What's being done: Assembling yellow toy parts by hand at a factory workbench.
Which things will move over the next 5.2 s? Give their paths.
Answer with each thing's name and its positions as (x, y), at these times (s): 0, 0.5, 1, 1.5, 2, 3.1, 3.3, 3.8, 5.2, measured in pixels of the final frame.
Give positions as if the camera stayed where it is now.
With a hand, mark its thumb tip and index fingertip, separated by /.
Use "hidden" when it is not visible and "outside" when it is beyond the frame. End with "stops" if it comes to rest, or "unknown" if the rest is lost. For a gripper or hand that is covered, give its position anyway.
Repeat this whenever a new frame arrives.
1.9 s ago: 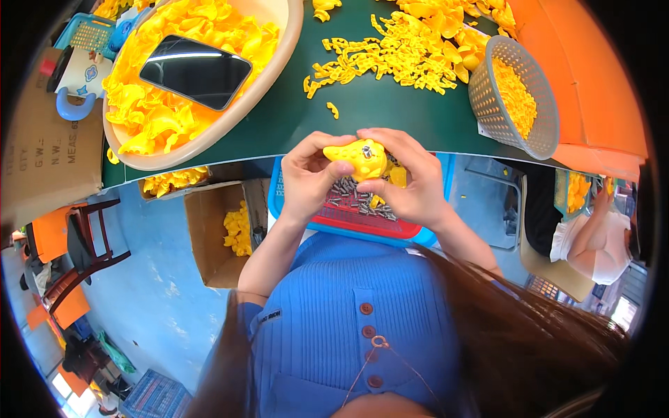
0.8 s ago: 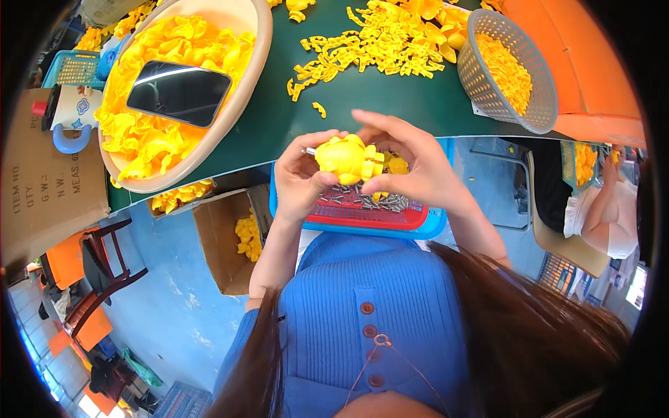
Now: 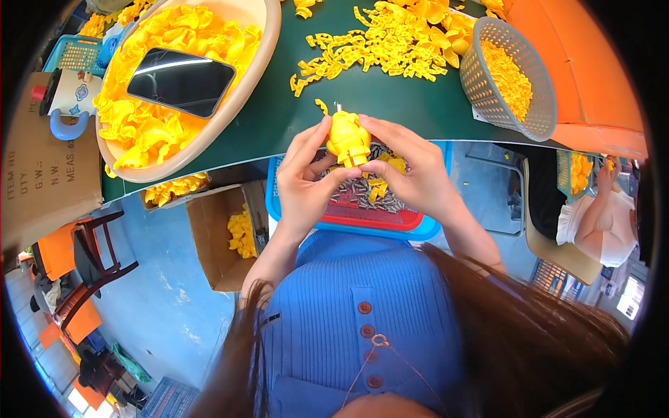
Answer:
assembled yellow toy body: (348, 138) (349, 140) (348, 143) (348, 149) (348, 126) (234, 208) (223, 220) hidden hidden
yellow plastic half shell: hidden hidden hidden hidden hidden hidden hidden outside (323, 139)
left hand: (355, 170)/(329, 118) (354, 169)/(331, 121) (358, 177)/(332, 123) (359, 187)/(337, 135) (359, 158)/(329, 126) (233, 220)/(233, 195) (227, 220)/(223, 218) (241, 222)/(256, 216) (298, 131)/(327, 122)
right hand: (371, 166)/(364, 122) (368, 168)/(365, 125) (365, 168)/(361, 126) (365, 179)/(358, 134) (356, 152)/(362, 104) (356, 44)/(354, 33) outside outside (363, 90)/(351, 91)

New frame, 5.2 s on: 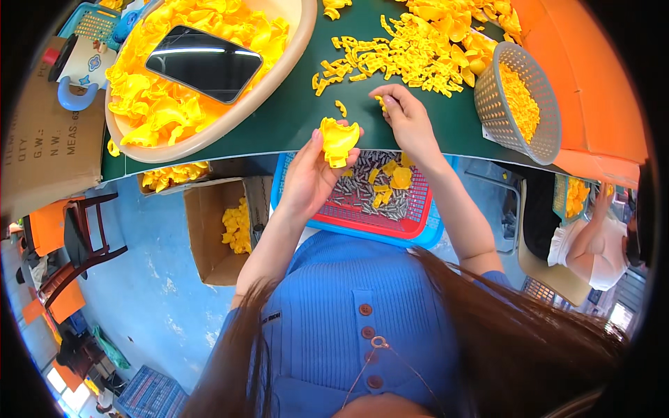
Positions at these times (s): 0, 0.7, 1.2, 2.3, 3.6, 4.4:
yellow plastic half shell: (339, 141) (347, 139) (345, 140) (347, 148) (331, 143) (340, 163)
small yellow plastic clip: (380, 102) (354, 118) (351, 120) (358, 133) hidden hidden
left hand: (315, 130)/(345, 125) (318, 129)/(345, 125) (319, 130)/(346, 128) (325, 134)/(353, 140) (307, 134)/(327, 122) (318, 153)/(338, 143)
right hand: (382, 98)/(370, 98) (371, 122)/(368, 114) (369, 124)/(362, 115) (371, 144)/(367, 135) (380, 208)/(375, 202) (396, 185)/(389, 176)

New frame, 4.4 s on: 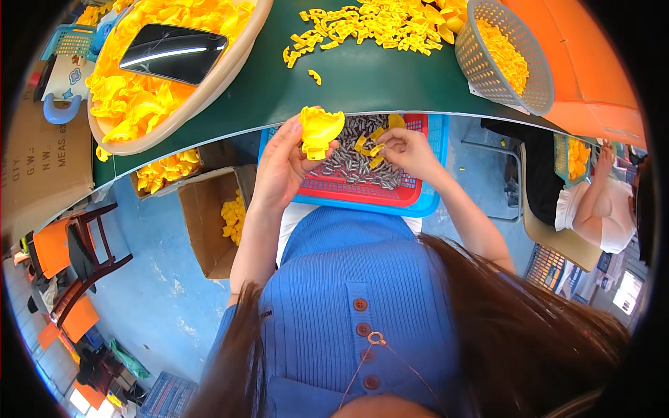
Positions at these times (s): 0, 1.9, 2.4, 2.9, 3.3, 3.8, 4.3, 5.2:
yellow plastic half shell: (320, 131) (320, 140) (341, 149) (341, 149) (344, 149) (346, 162) (332, 125) (336, 127)
small metal pin: hidden (363, 137) (348, 125) (346, 124) (343, 125) (348, 137) (353, 112) (355, 112)
left hand: (295, 123)/(316, 112) (297, 130)/(316, 119) (320, 134)/(341, 128) (322, 135)/(342, 128) (328, 137)/(340, 126) (332, 147)/(345, 142) (342, 142)/(327, 104) (337, 139)/(333, 110)
right hand: (386, 153)/(378, 144) (368, 142)/(366, 136) (359, 127)/(352, 120) (355, 121)/(353, 121) (352, 122)/(353, 120) (352, 133)/(352, 134) (358, 112)/(355, 115) (362, 110)/(362, 109)

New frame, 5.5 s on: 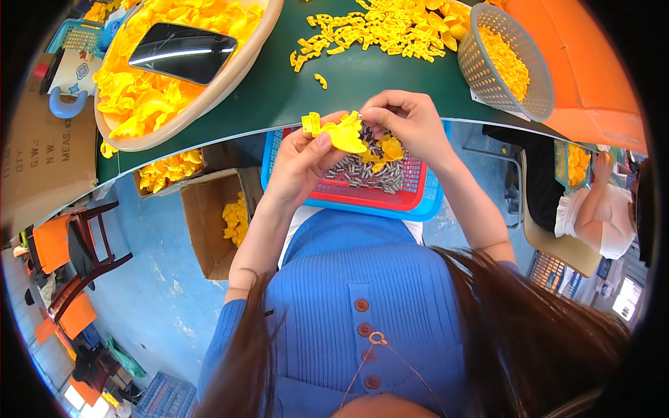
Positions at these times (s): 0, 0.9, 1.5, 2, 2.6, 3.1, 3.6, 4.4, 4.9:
yellow plastic half shell: (339, 133) (328, 135) (348, 133) (345, 131) (344, 133) (342, 133) (338, 131) (338, 120) (319, 121)
small metal pin: (361, 117) (355, 123) hidden hidden hidden hidden hidden (365, 138) (344, 141)
left hand: (327, 133)/(340, 115) (320, 142)/(327, 119) (340, 142)/(343, 122) (336, 137)/(341, 120) (335, 137)/(339, 123) (334, 138)/(338, 122) (334, 138)/(336, 119) (353, 150)/(315, 93) (343, 143)/(312, 94)
right hand: (366, 114)/(362, 117) (395, 146)/(398, 139) (368, 111)/(359, 103) (363, 114)/(353, 103) (357, 121)/(350, 113) (358, 127)/(344, 114) (353, 124)/(341, 108) (355, 115)/(353, 105) (338, 116)/(337, 105)

